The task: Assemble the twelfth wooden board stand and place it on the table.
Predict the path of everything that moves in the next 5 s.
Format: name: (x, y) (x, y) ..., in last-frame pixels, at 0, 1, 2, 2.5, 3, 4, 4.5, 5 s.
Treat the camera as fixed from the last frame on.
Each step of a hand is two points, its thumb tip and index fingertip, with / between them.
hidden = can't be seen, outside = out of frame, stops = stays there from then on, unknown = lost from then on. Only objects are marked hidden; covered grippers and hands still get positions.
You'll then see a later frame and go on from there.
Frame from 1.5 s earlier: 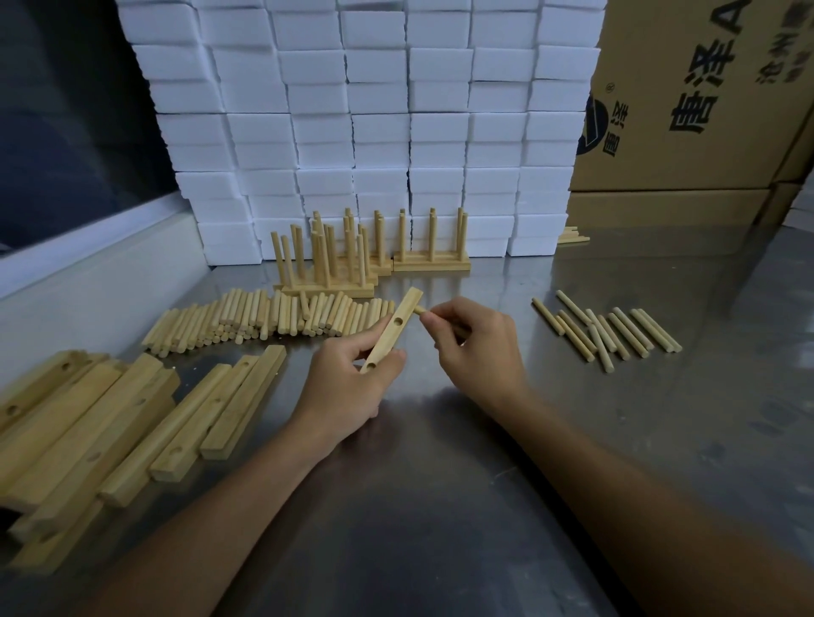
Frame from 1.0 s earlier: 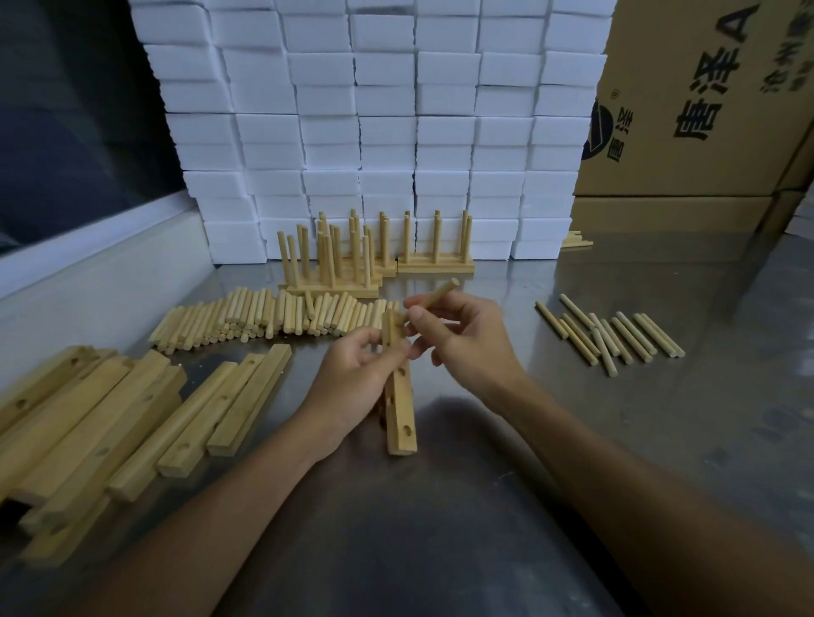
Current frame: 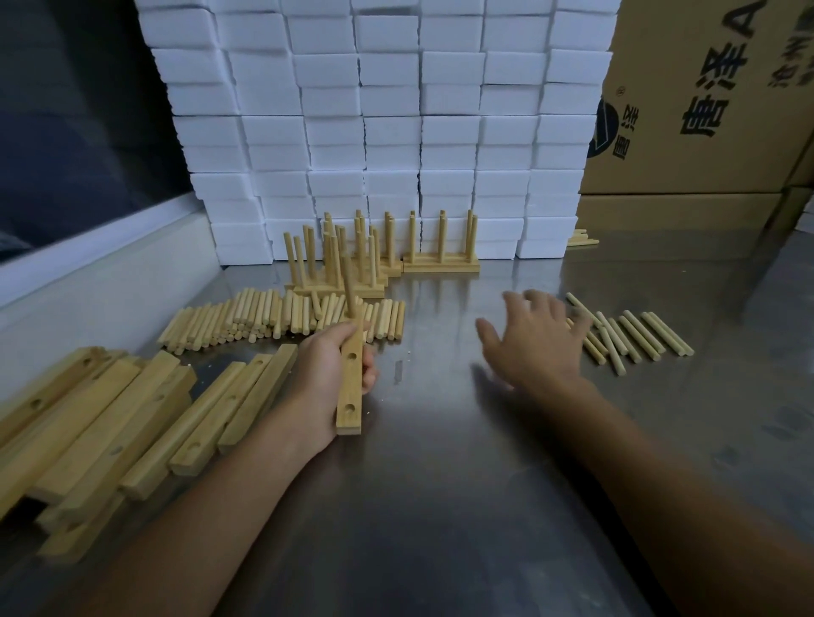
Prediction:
wooden dowel: (348, 288) (342, 288) (346, 286) (345, 285) (346, 286) (347, 284) (361, 285) (367, 281)
wooden dowel: (540, 314) (502, 306) (508, 293) (489, 296) (510, 296) (427, 304) (390, 329) (354, 319)
right hand: (486, 317)/(506, 299) (506, 331)/(503, 315) (514, 287)/(498, 291) (494, 293)/(502, 304) (496, 279)/(514, 325) (424, 304)/(415, 302) (389, 314)/(381, 337) (339, 321)/(368, 337)

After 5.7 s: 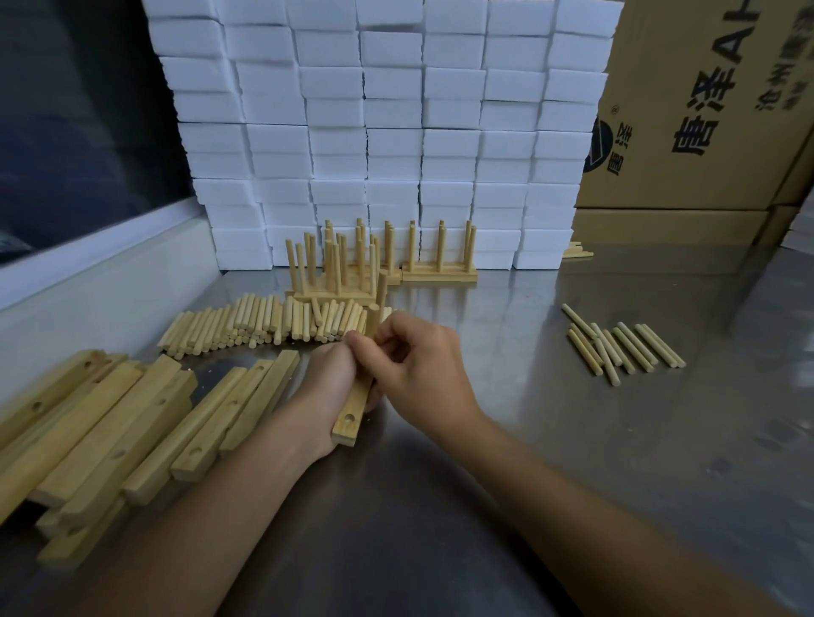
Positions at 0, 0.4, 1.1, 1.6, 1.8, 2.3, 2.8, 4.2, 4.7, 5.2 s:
wooden bar with holes: (357, 394) (343, 379) (345, 377) (346, 378) (345, 378) (346, 378) (344, 379) (347, 374) (345, 375) (343, 391)
wooden dowel: (380, 296) (343, 291) (336, 290) (336, 293) (335, 293) (337, 292) (336, 292) (335, 288) (338, 284) (345, 284)
wooden dowel: (370, 331) (340, 320) (335, 320) (333, 324) (332, 326) (333, 328) (330, 328) (339, 321) stops
wooden dowel: (403, 329) (403, 329) (403, 329) (414, 343) (434, 350) (437, 335) (441, 316) (458, 324) (377, 369) (354, 366)
left hand: (355, 335)/(371, 341) (349, 337)/(366, 341) (351, 331)/(367, 337) (349, 328)/(368, 337) (349, 327)/(369, 336) (351, 328)/(372, 337) (350, 329)/(372, 337) (351, 334)/(367, 341) (351, 337)/(366, 350) (352, 343)/(359, 360)
right hand: (351, 335)/(375, 353) (395, 321)/(402, 352) (391, 344)/(400, 362) (415, 348)/(431, 362) (439, 356)/(447, 353) (419, 323)/(445, 363) (435, 316)/(432, 319) (448, 316)/(439, 329) (370, 347)/(354, 369) (341, 364)/(359, 373)

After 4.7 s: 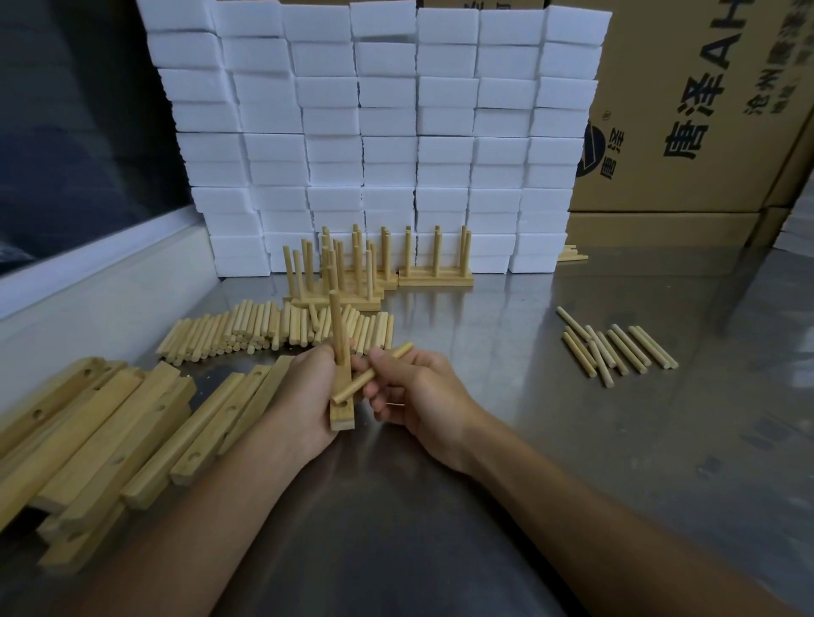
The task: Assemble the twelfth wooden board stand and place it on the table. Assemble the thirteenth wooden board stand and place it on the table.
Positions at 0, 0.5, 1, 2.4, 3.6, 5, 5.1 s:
wooden bar with holes: (342, 379) (339, 395) (339, 405) (349, 387) (447, 330) (438, 286) (438, 286)
wooden dowel: (334, 290) (341, 290) (345, 291) (333, 296) (430, 288) (411, 258) (411, 258)
wooden dowel: (338, 327) (341, 326) (345, 323) (346, 330) (456, 300) (439, 258) (439, 258)
wooden dowel: (373, 373) (348, 370) (340, 371) (365, 359) (485, 314) (469, 258) (469, 258)
left hand: (347, 341)/(362, 354) (349, 348)/(355, 364) (332, 356)/(353, 369) (344, 340)/(365, 346) (373, 361)/(380, 369) (384, 354)/(377, 353) (383, 353)/(376, 358)
right hand: (365, 351)/(350, 374) (337, 369)/(354, 377) (316, 375)/(349, 384) (345, 360)/(371, 384) (465, 338)/(477, 341) (447, 319)/(453, 324) (449, 331)/(457, 342)

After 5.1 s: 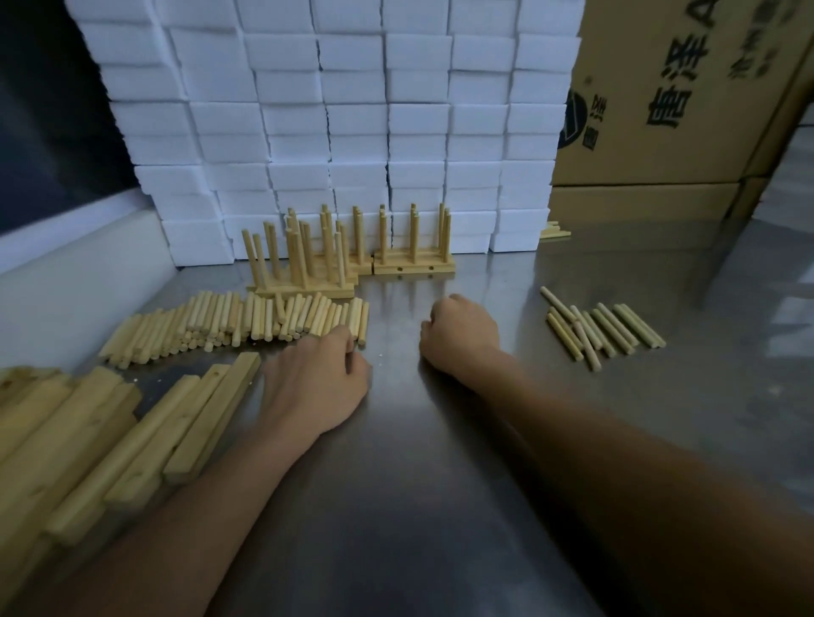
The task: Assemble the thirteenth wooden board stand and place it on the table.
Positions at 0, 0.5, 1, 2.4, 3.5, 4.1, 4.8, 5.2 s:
wooden bar with holes: (214, 415) (202, 435) (259, 398) (297, 327) (322, 336) (347, 346) stops
wooden dowel: hidden hidden hidden (362, 322) (409, 333) (444, 307) (401, 328) (392, 332)
wooden dowel: hidden hidden hidden (347, 322) (392, 344) (391, 355) stops
wooden dowel: hidden hidden hidden (354, 320) (397, 327) (402, 335) stops
left hand: (356, 345)/(348, 350) (298, 368)/(265, 363) (299, 369)/(278, 373) (306, 309)/(302, 290) (340, 334)/(324, 306) (358, 351)/(333, 353) (351, 337)/(340, 360) (355, 342)/(335, 367)
right hand: (428, 317)/(436, 328) (437, 350)/(439, 350) (435, 351)/(437, 353) (360, 341)/(374, 301) (401, 338)/(403, 339) (432, 298)/(431, 324) (399, 328)/(389, 315) (387, 328)/(387, 327)

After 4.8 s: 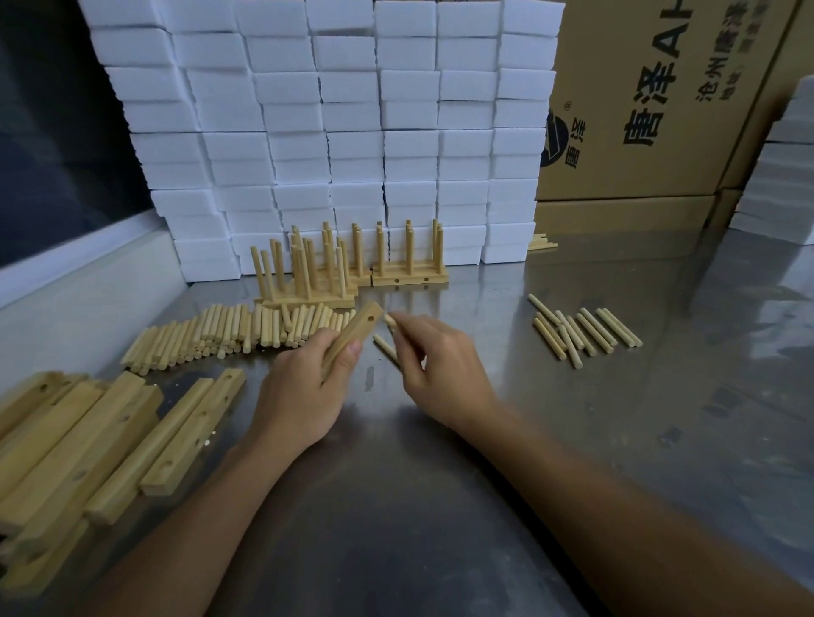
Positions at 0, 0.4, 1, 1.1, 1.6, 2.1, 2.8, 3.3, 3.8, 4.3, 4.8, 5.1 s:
wooden bar with holes: (346, 346) (347, 347) (353, 343) (353, 346) (355, 350) (360, 353) (355, 348) (329, 337) (303, 330) (304, 335) (304, 331) (323, 350)
wooden dowel: (398, 331) (390, 334) (393, 330) (392, 332) (392, 336) (396, 341) (395, 332) (389, 322) (343, 284) (341, 289) (333, 278) (330, 271)
wooden dowel: (389, 354) (389, 354) (389, 354) (389, 354) (389, 354) (389, 354) (389, 354) (389, 354) (389, 354) (396, 352) (415, 311) (440, 310)
left hand: (353, 340)/(343, 361) (357, 344)/(339, 367) (358, 351)/(335, 371) (357, 356)/(333, 374) (359, 360)/(341, 375) (362, 367)/(343, 380) (345, 364)/(344, 372) (329, 348)/(337, 341) (307, 330)/(310, 338) (307, 336)/(311, 338) (307, 336)/(314, 338) (333, 341)/(342, 332)
right hand: (396, 331)/(387, 320) (386, 331)/(385, 330) (391, 328)/(399, 352) (391, 329)/(396, 357) (392, 328)/(387, 356) (399, 330)/(394, 362) (391, 325)/(395, 354) (396, 326)/(403, 348) (405, 339)/(408, 349) (414, 366)/(414, 356) (426, 310)/(421, 350) (438, 328)/(427, 321)

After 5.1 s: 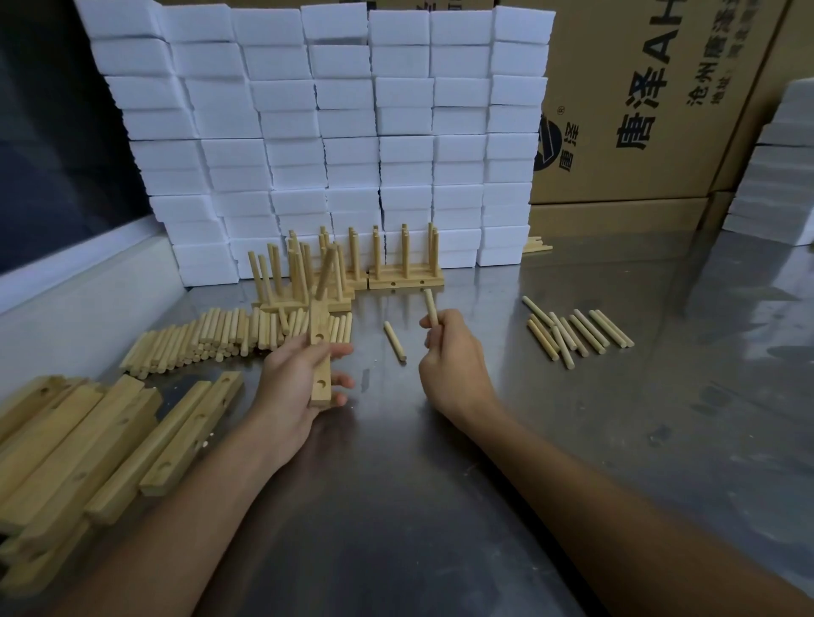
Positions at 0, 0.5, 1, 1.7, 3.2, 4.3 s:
wooden bar with holes: (319, 352) (317, 350) (321, 352) (320, 352) (341, 350) (348, 343)
wooden dowel: (326, 275) (318, 275) (326, 276) (327, 275) (379, 290) (404, 311)
wooden dowel: (432, 313) hidden hidden (420, 330) (377, 346) (371, 354)
left hand: (329, 343)/(338, 335) (326, 343)/(338, 336) (330, 345)/(343, 341) (330, 346)/(341, 340) (349, 355)/(357, 341) (351, 360)/(367, 340)
right hand: (432, 331)/(422, 324) (418, 305)/(435, 361) (412, 317)/(418, 363) (423, 331)/(420, 318) (380, 336)/(374, 344) (367, 349)/(389, 370)

